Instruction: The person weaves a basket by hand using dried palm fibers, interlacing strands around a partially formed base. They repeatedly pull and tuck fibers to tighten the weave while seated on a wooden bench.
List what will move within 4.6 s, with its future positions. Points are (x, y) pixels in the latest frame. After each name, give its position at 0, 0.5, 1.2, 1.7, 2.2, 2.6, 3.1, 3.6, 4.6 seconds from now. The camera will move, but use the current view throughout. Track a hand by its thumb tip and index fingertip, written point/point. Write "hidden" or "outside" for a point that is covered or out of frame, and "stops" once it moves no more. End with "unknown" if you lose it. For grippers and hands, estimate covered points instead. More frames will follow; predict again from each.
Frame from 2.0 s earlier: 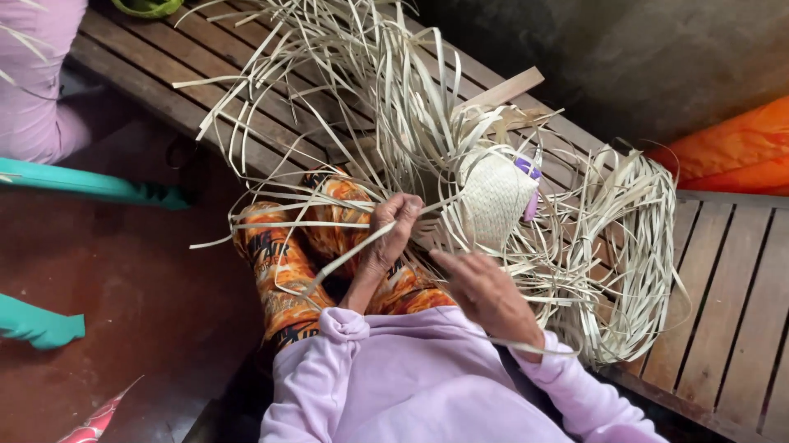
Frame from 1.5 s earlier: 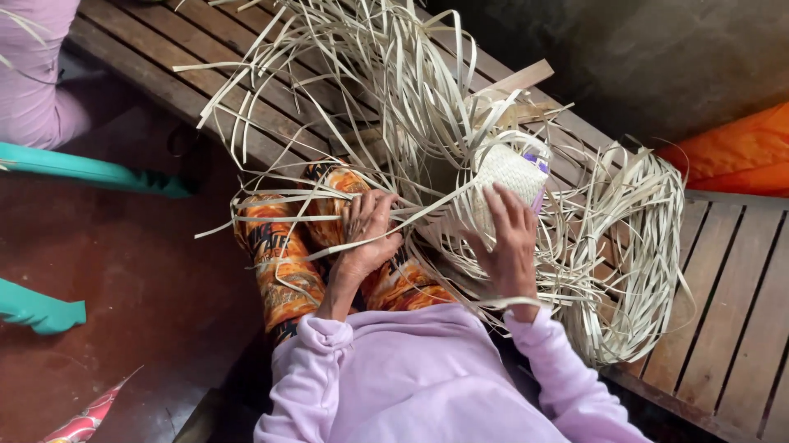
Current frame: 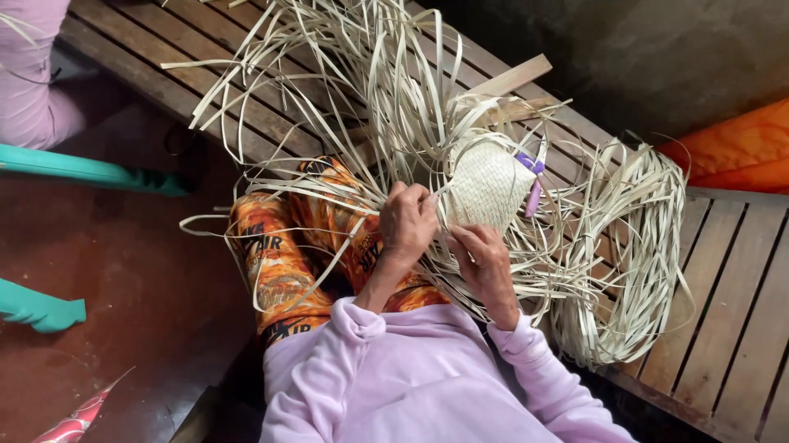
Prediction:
partly woven palm fiber basket: (483, 191) (472, 206) (483, 225) (476, 220) (478, 224) (478, 225) (478, 218) stops
left hand: (435, 200)/(428, 204) (432, 225)/(431, 226) (432, 255)/(431, 257) (426, 253)/(429, 253) (431, 247)/(430, 249) (434, 248)/(432, 254) (437, 241)/(432, 244) (437, 238)/(434, 241) (452, 246)/(443, 252)
right hand: (456, 237)/(449, 226) (492, 181)/(495, 169) (506, 249)/(509, 235) (431, 265)/(425, 258) (442, 275)/(437, 270) (443, 267)/(440, 269) (453, 230)/(447, 226) (440, 256)/(443, 251) (454, 240)/(451, 244)

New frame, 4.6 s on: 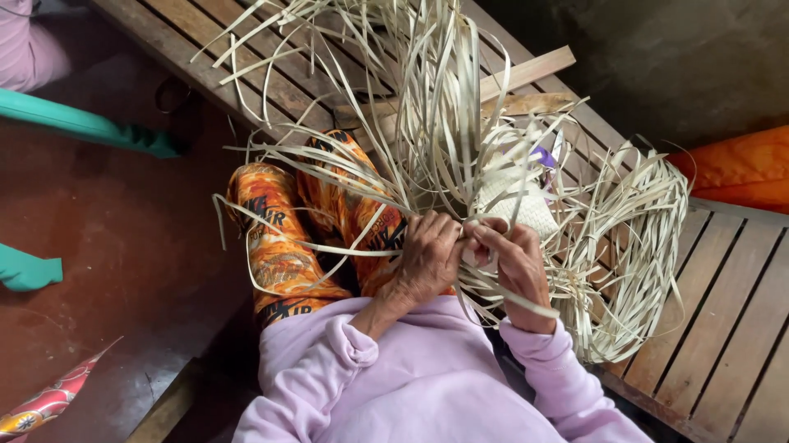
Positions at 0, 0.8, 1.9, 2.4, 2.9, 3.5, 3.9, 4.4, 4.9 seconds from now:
left hand: (467, 237)/(456, 242) (459, 230)/(460, 231) (469, 240)/(464, 236) (467, 246)/(463, 241) (459, 234)/(456, 240) (462, 228)/(457, 235) stops
right hand: (474, 231)/(470, 235) (474, 234)/(474, 233) (465, 246)/(467, 253) (481, 233)/(478, 239) (474, 228)/(480, 234) (562, 274)/(556, 248) outside/(778, 328) (457, 220)/(462, 219) (457, 241)/(464, 247)

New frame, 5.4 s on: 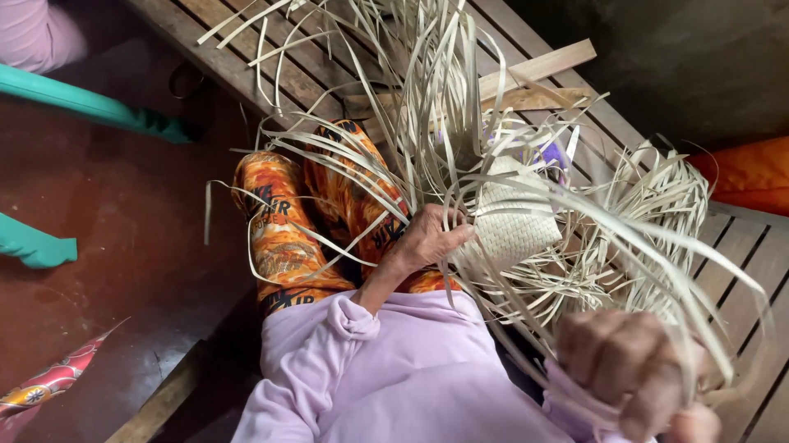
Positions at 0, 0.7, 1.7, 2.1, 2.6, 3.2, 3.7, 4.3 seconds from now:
partly woven palm fiber basket: (505, 217) (509, 211) (511, 210) (508, 211) (510, 207) (514, 210) (516, 211) (521, 209)
left hand: (473, 230)/(465, 238) (382, 244)/(392, 227) (457, 239)/(448, 244) (452, 244)/(444, 250) (453, 242)/(449, 249) (460, 239)/(459, 235) (469, 241)/(463, 245) (476, 251)/(469, 253)
right hand: (676, 400)/(659, 396) (437, 278)/(444, 233) (478, 238)/(472, 256) (480, 243)/(475, 249) (472, 248)/(460, 228) (472, 256)/(472, 256) (472, 263)/(476, 259) (494, 237)/(485, 251)

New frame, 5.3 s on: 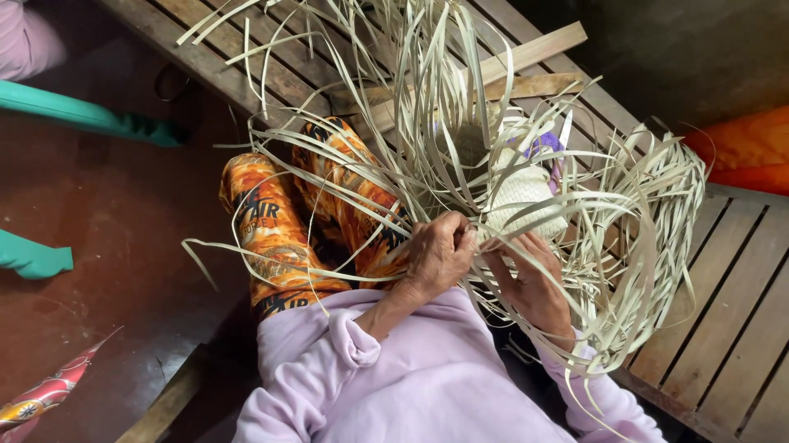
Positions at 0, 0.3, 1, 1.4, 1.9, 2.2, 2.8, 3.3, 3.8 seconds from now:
left hand: (474, 231)/(469, 232) (476, 237)/(475, 234) (470, 240)/(475, 232) (469, 221)/(476, 222) (474, 228)/(478, 223) (484, 238)/(489, 231) (476, 231)/(476, 233) (482, 226)/(479, 232) (478, 221)/(468, 236)
right hand: (486, 253)/(485, 254) (484, 257)/(487, 272) (482, 225)/(485, 217) (496, 233)/(493, 235) (496, 243)/(499, 249) (497, 219)/(496, 224) (509, 219)/(507, 216) (520, 245)/(514, 244) (633, 259)/(610, 248)

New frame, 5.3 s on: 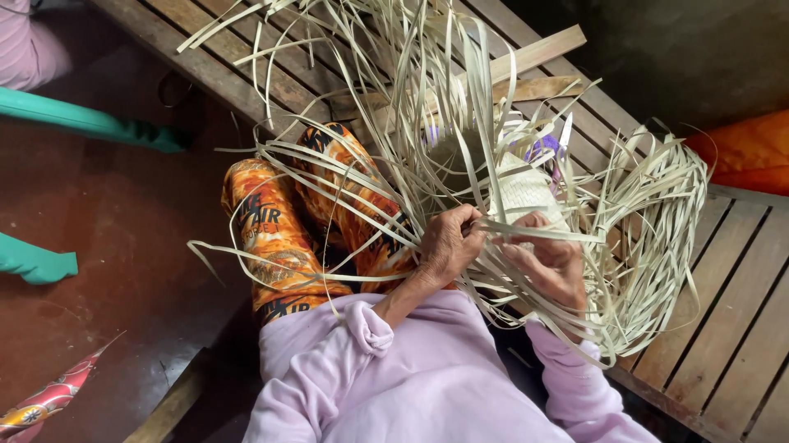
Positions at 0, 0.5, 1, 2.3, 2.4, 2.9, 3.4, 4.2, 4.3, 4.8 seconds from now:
left hand: (482, 223)/(483, 231) (502, 240)/(481, 232) (498, 232)/(479, 229) (464, 237)/(461, 237) (463, 236)/(462, 236) (459, 236)/(459, 236) (455, 238)/(458, 235) (458, 234)/(459, 235) (459, 234)/(459, 235) (463, 241)/(464, 238)
right hand: (500, 247)/(497, 247) (503, 289)/(494, 286) (690, 322)/(671, 314) (474, 233)/(485, 255) (477, 231)/(487, 249) (480, 227)/(479, 238) (489, 234)/(481, 222) (469, 259)/(466, 259) (475, 259)/(470, 256) (483, 246)/(482, 258)

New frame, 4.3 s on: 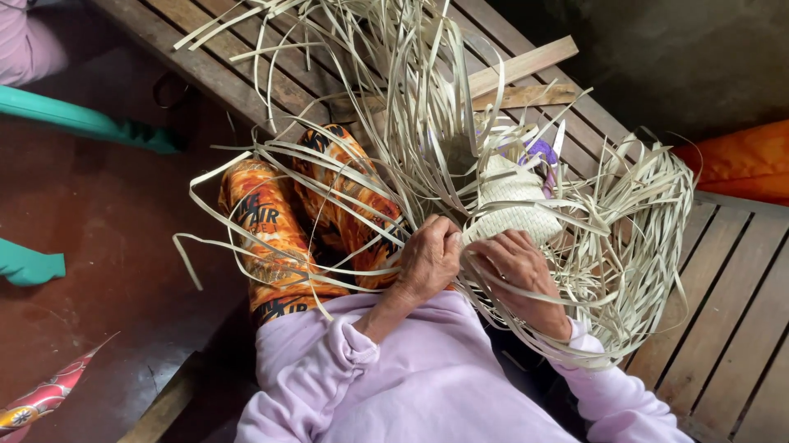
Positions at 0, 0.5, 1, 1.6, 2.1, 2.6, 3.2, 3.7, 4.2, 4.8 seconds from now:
left hand: (457, 236)/(457, 237) (461, 242)/(462, 240) (462, 238)/(459, 238) (460, 232)/(467, 233) (471, 232)/(474, 232) (474, 232)/(470, 236) (477, 225)/(472, 234) (481, 229)/(480, 230) (477, 226)/(473, 228) (481, 220)/(479, 227)
right hand: (473, 260)/(468, 257) (481, 247)/(479, 259) (483, 226)/(476, 229) (475, 245)/(475, 242) (489, 249)/(486, 255) (499, 215)/(490, 221) (497, 243)/(490, 236) (505, 220)/(501, 224) (484, 219)/(486, 200) (516, 238)/(515, 241)

